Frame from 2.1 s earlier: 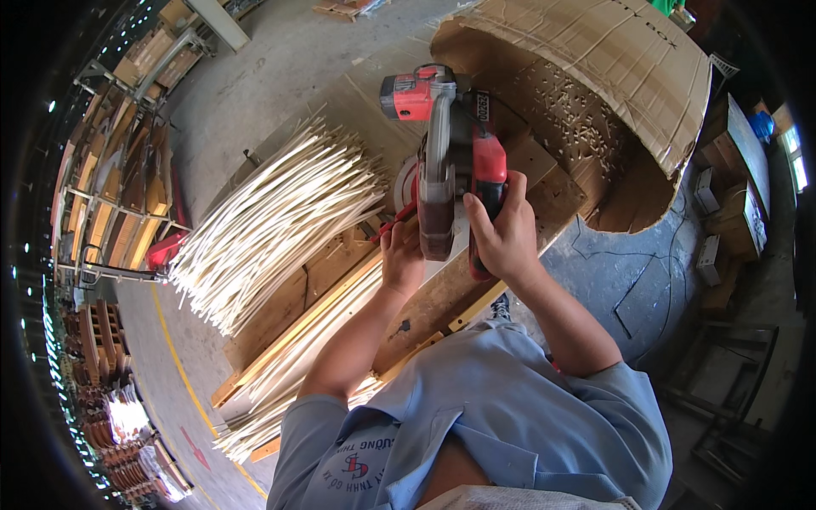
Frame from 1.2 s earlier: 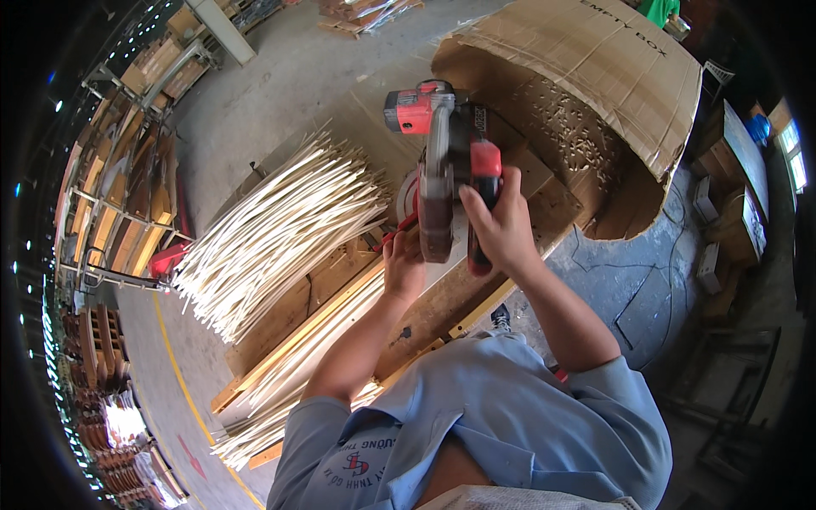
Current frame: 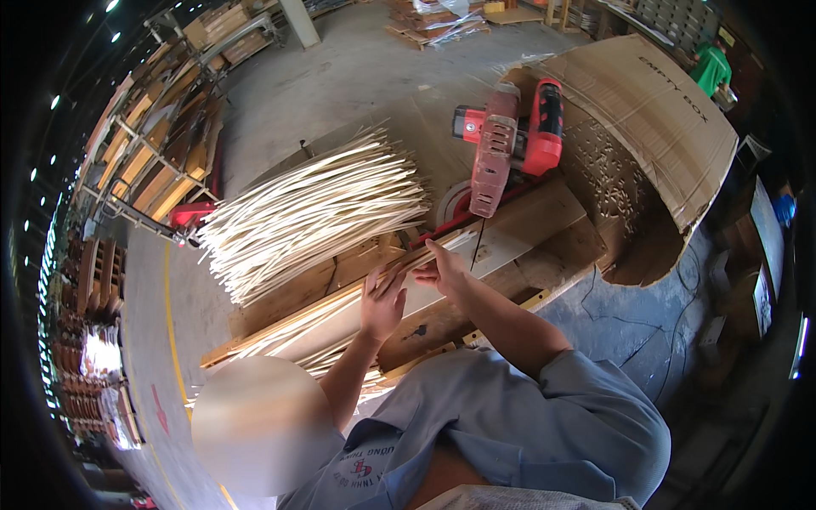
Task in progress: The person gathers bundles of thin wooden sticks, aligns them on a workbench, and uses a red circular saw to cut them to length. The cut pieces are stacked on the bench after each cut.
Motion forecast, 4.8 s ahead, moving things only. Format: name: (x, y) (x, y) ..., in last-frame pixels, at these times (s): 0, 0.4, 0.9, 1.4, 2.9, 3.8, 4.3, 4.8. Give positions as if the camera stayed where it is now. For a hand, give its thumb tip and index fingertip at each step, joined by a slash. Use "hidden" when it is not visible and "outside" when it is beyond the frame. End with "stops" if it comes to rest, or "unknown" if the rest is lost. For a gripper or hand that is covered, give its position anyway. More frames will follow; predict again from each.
bundle of thin wooden sticks: (342, 303) (343, 300) (300, 260) (326, 261) hidden hidden hidden hidden
bundle of thin wooden sticks: hidden hidden hidden hidden (274, 375) (281, 388) stops
left hand: (402, 291)/(406, 270) (367, 297)/(365, 275) (323, 255)/(319, 249) (345, 264)/(342, 261) (306, 381)/(311, 379) (305, 378)/(312, 378) (303, 383)/(312, 382) (303, 390)/(313, 389)
right hand: (425, 239)/(421, 252) (425, 247)/(414, 246) (400, 275)/(404, 274) (403, 290)/(404, 288) (335, 353)/(336, 342) (333, 358)/(326, 351) (331, 361)/(326, 356) (333, 365)/(335, 352)

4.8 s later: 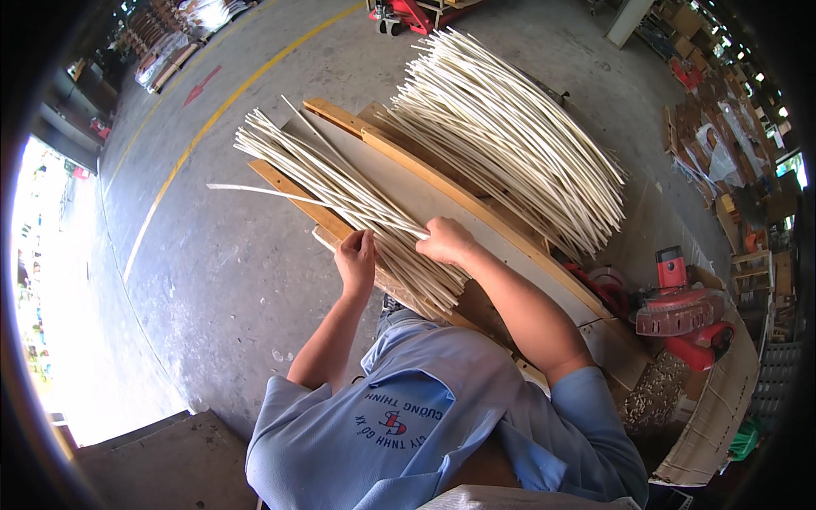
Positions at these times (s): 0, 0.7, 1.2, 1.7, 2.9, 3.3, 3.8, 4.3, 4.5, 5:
bundle of thin wooden sticks: (347, 208) (350, 205) (362, 201) (361, 201) (438, 57) (577, 16) (592, 21) (512, 36) (511, 104) (465, 232)
left hand: (369, 230)/(374, 239) (387, 255)/(392, 263) (390, 252)/(395, 261) (402, 252)/(404, 258) (534, 263)/(546, 220) (596, 278)/(619, 254) (589, 271)/(603, 262) (583, 241)/(581, 222) (535, 275)/(538, 261) (511, 286)/(518, 265)
right hand: (417, 248)/(426, 240) (415, 261)/(423, 253) (417, 256)/(417, 247) (418, 254)/(419, 253) (493, 270)/(491, 270) (524, 261)/(526, 250) (519, 252)/(525, 240) (525, 261)/(524, 258) (543, 282)/(543, 284) (545, 323)/(548, 320)

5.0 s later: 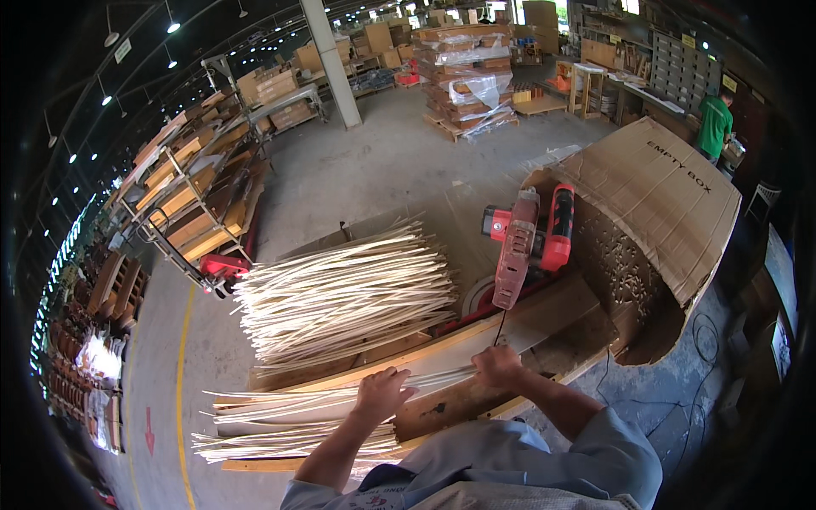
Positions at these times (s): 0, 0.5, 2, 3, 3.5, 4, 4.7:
bundle of thin wooden sticks: (357, 397) (386, 385) (382, 376) (386, 375) stops
left hand: (417, 392)/(408, 375) (397, 389)/(392, 381) (401, 377)/(398, 362) (467, 357)/(474, 341) (469, 355)/(477, 343) stops
right hand: (476, 374)/(478, 369) (461, 366)/(462, 352) (458, 375)/(475, 339) (459, 375)/(480, 330) (472, 366)/(486, 331) (486, 354)/(508, 326) (489, 353)/(506, 337)

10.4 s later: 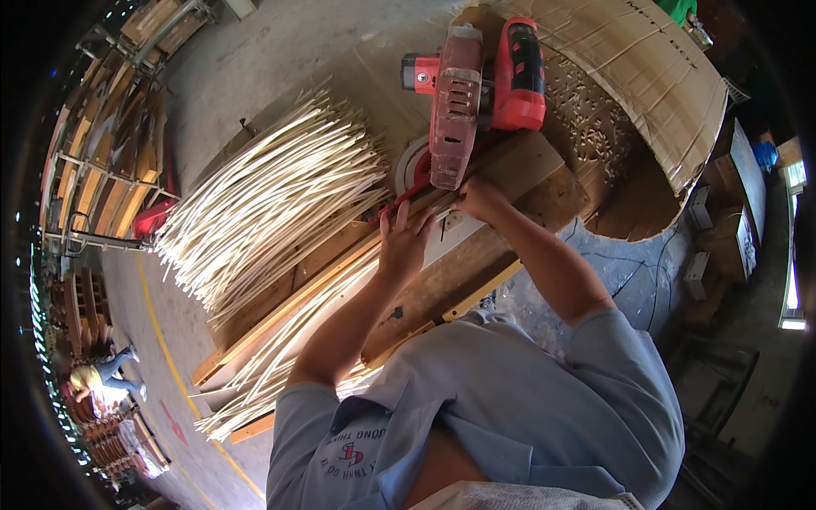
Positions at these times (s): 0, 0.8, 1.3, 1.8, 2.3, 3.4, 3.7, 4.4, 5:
red circular saw: (474, 96) (474, 96) (474, 96) (456, 95) (487, 100) (480, 135) (473, 136) (471, 140) (478, 144)
bundle of thin wooden sticks: (325, 296) (327, 295) (325, 290) (311, 305) (336, 284) (326, 294) stops
left hand: (423, 234)/(434, 215) (452, 213)/(455, 197) (445, 222)/(451, 203) (429, 228)/(435, 208) (422, 224)/(428, 212) (421, 229)/(435, 214) (423, 230)/(434, 217) stops
right hand: (450, 210)/(459, 199) (465, 196)/(477, 199) (475, 181)/(478, 183) (501, 21)/(521, 25) (495, 39)/(486, 25) (503, 164)/(494, 139) (505, 174)/(494, 149) (512, 183)/(494, 161) (503, 194)/(489, 173)

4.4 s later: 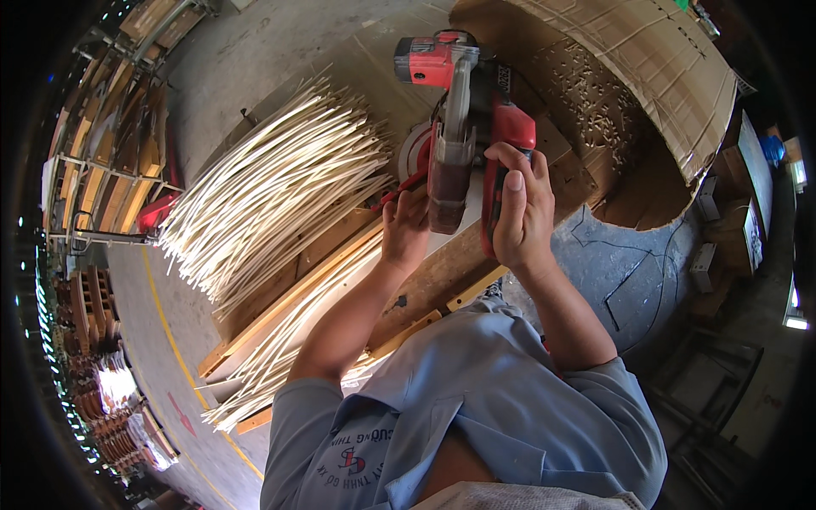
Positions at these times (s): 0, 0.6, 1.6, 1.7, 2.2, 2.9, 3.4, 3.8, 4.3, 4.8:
red circular saw: (468, 127) (473, 131) (471, 133) (471, 134) (470, 120) (473, 77) (480, 74) stops
bundle of thin wooden sticks: (329, 288) (329, 288) (327, 288) (327, 287) (328, 284) (327, 284) (335, 273) (328, 278) (271, 283) (235, 204)
left hand: (426, 217)/(435, 201) (431, 218)/(434, 201) (429, 217)/(436, 200) (430, 217)/(437, 200) (423, 217)/(433, 202) (427, 216)/(436, 199) (421, 221)/(426, 197) (376, 252)/(368, 225) (306, 259)/(302, 240) (270, 189)/(264, 168)
right hand: (512, 170)/(494, 148) (503, 183)/(489, 161) (491, 204)/(485, 176) (490, 206)/(485, 178) (490, 143)/(492, 114) (560, 75)/(565, 61) (424, 195)/(411, 210) (399, 187)/(393, 192) (369, 229)/(366, 233) (375, 262)/(380, 262)

